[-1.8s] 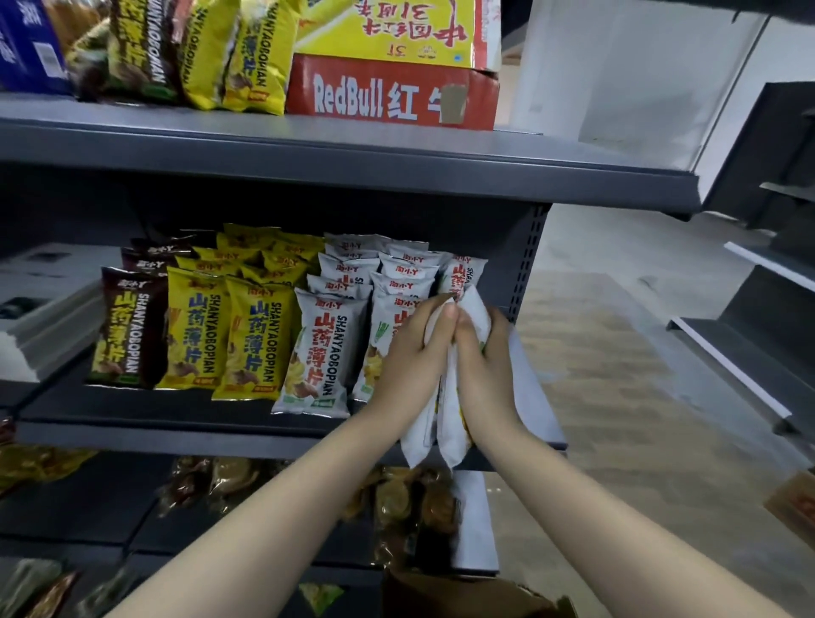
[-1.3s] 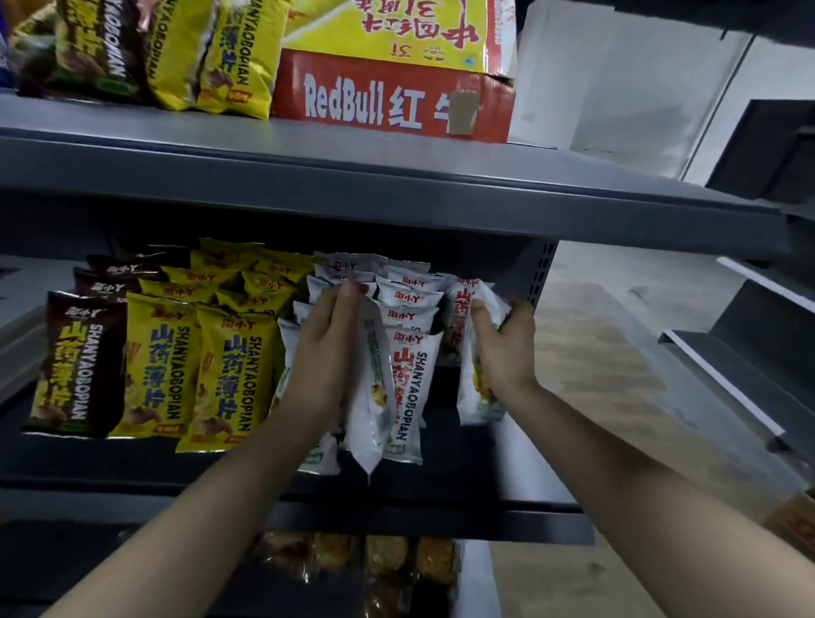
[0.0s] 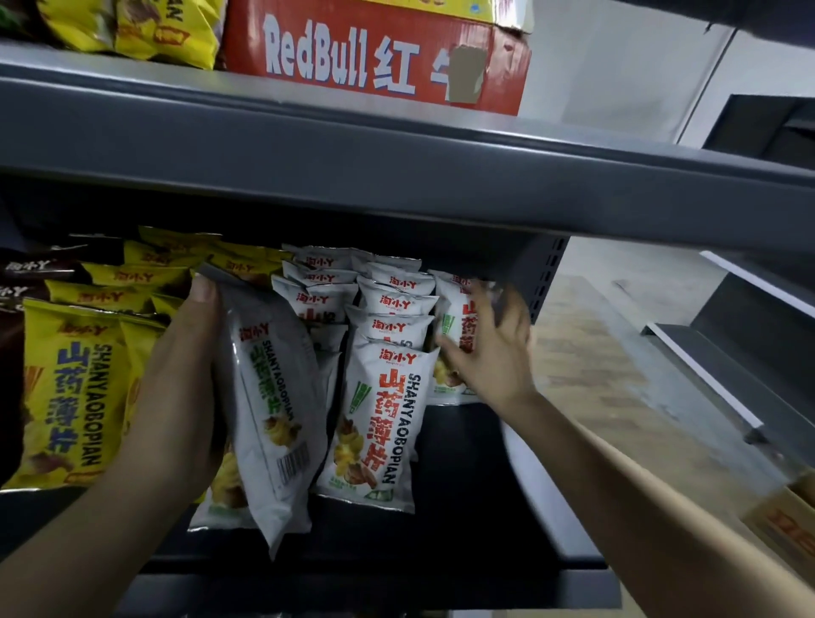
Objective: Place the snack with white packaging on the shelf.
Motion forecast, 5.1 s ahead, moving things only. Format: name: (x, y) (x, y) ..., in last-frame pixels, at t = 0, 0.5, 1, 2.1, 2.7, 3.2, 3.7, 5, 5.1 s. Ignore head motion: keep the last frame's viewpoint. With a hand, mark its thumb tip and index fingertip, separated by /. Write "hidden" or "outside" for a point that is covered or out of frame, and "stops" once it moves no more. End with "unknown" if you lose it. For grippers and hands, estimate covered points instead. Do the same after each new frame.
white yam chip bag: (460, 339) (459, 340) (456, 343) (472, 295) stops
white yam chip bag: hidden hidden (342, 423) (524, 464) (493, 391) (468, 365) (468, 368) (472, 357) (472, 357)
right hand: (436, 336)/(474, 280) (437, 395)/(451, 303) (450, 377)/(456, 329) (507, 484)/(474, 439) (478, 433)/(481, 408) (468, 397)/(467, 385) (457, 438)/(469, 324) (377, 487)/(375, 369) (378, 484)/(377, 369)

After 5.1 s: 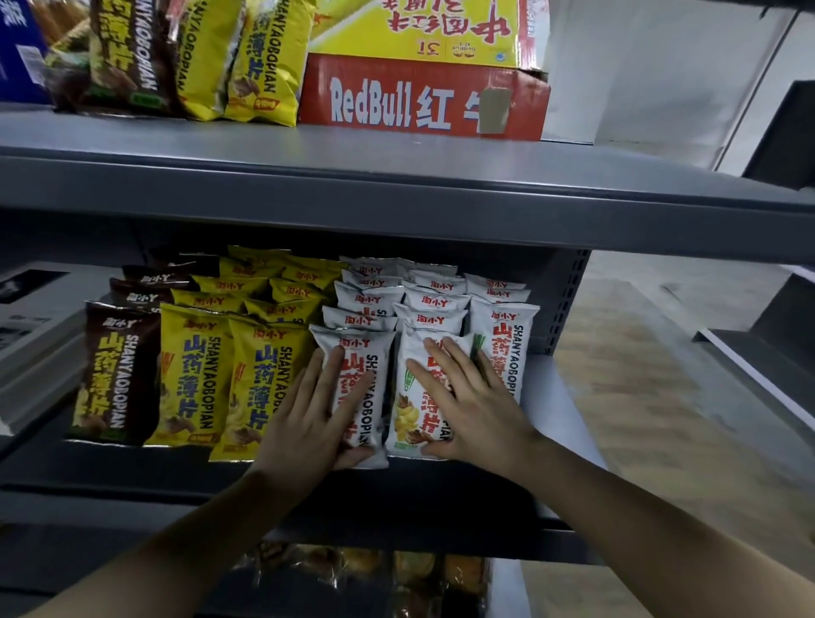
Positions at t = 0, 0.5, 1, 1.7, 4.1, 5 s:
left hand: (379, 439)/(360, 365) (375, 455)/(358, 359) (388, 508)/(403, 457) outside outside outside
right hand: (421, 456)/(419, 360) (418, 448)/(419, 371) (446, 484)/(441, 422) outside outside outside

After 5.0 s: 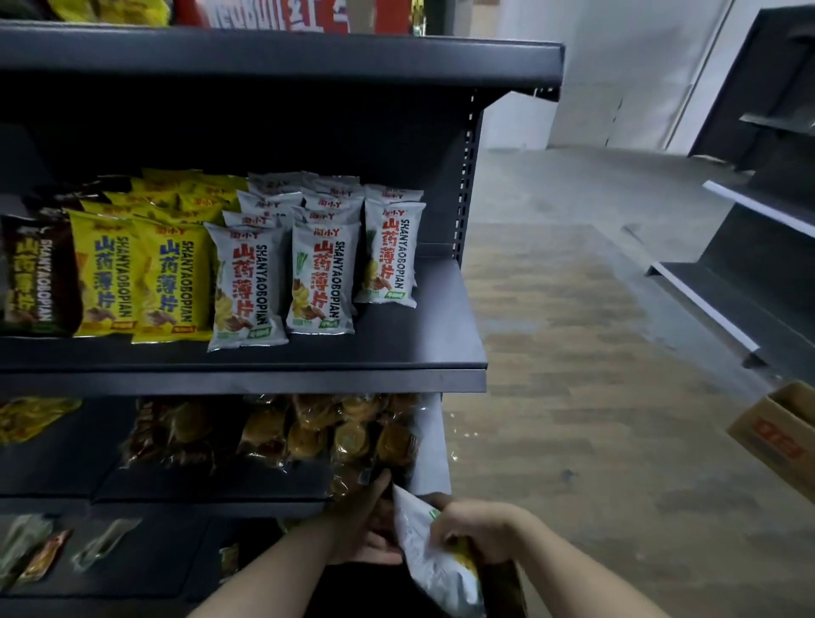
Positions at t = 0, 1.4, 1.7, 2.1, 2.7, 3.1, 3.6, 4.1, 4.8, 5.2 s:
white yam chip bag: (439, 558) (390, 330) (388, 323) (402, 293) (396, 269) (396, 264) (378, 253) stops
left hand: (394, 470)/(411, 521) (364, 266)/(363, 285) (362, 256)/(373, 270) (327, 222)/(349, 194) (272, 290)/(261, 247) (278, 284)/(268, 240) (278, 293)/(253, 238) (278, 312)/(256, 247) (266, 309)/(246, 240) (199, 325)/(188, 259)
right hand: (437, 556)/(429, 543) (341, 336)/(408, 263) (344, 354)/(392, 296) (371, 313)/(415, 271) (360, 272)/(406, 261) (361, 261)/(419, 240) (323, 271)/(356, 220) (298, 323)/(297, 261) (270, 295)/(293, 250) (246, 332)/(238, 253)

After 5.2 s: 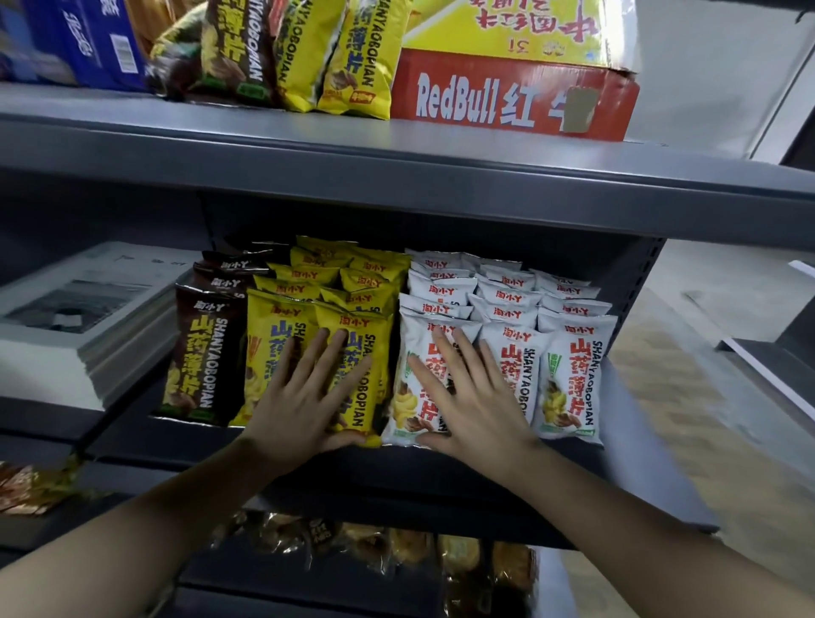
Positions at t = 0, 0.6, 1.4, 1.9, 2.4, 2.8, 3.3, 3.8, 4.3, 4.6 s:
left hand: (369, 431)/(360, 351) (373, 413)/(370, 344) (306, 363)/(274, 309) (376, 355)/(353, 301) (456, 368)/(439, 316) (455, 369)/(441, 320) (455, 375)/(445, 332) (458, 392)/(444, 339) (456, 386)/(443, 330) (458, 435)/(438, 353)
right hand: (418, 444)/(420, 353) (415, 433)/(412, 347) (324, 428)/(327, 338) (387, 327)/(387, 301) (446, 288)/(441, 272) (444, 272)/(442, 281) (430, 301)/(430, 304) (431, 293)/(430, 294) (454, 280)/(443, 275) (447, 315)/(444, 313)

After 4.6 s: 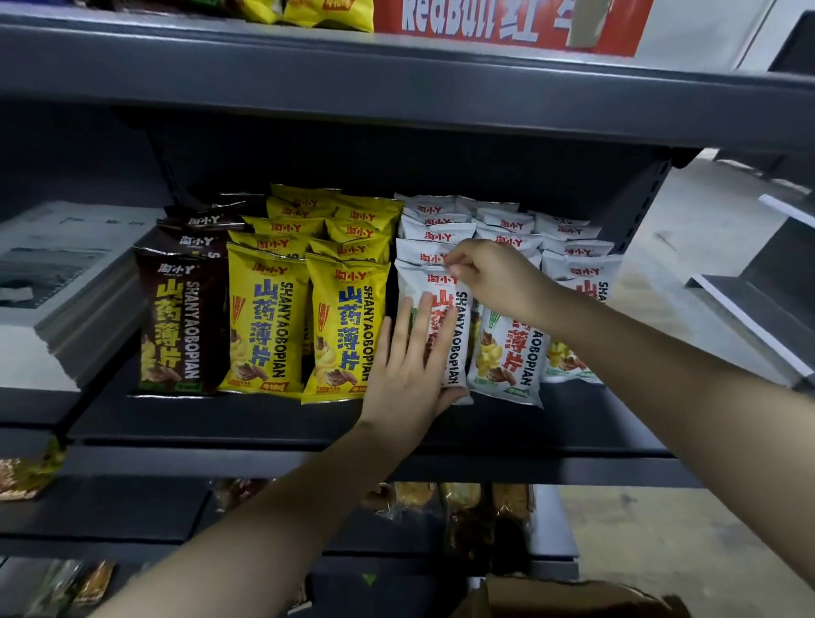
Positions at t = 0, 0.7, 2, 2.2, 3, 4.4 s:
left hand: (466, 387)/(442, 305) (456, 393)/(444, 308) (471, 348)/(464, 295) (471, 346)/(462, 296) (438, 400)/(440, 298) (521, 390)/(538, 286)
right hand: (450, 264)/(445, 262) (501, 261)/(480, 236) (480, 338)/(481, 288) (477, 336)/(477, 287) (503, 389)/(512, 290) (542, 377)/(565, 282)

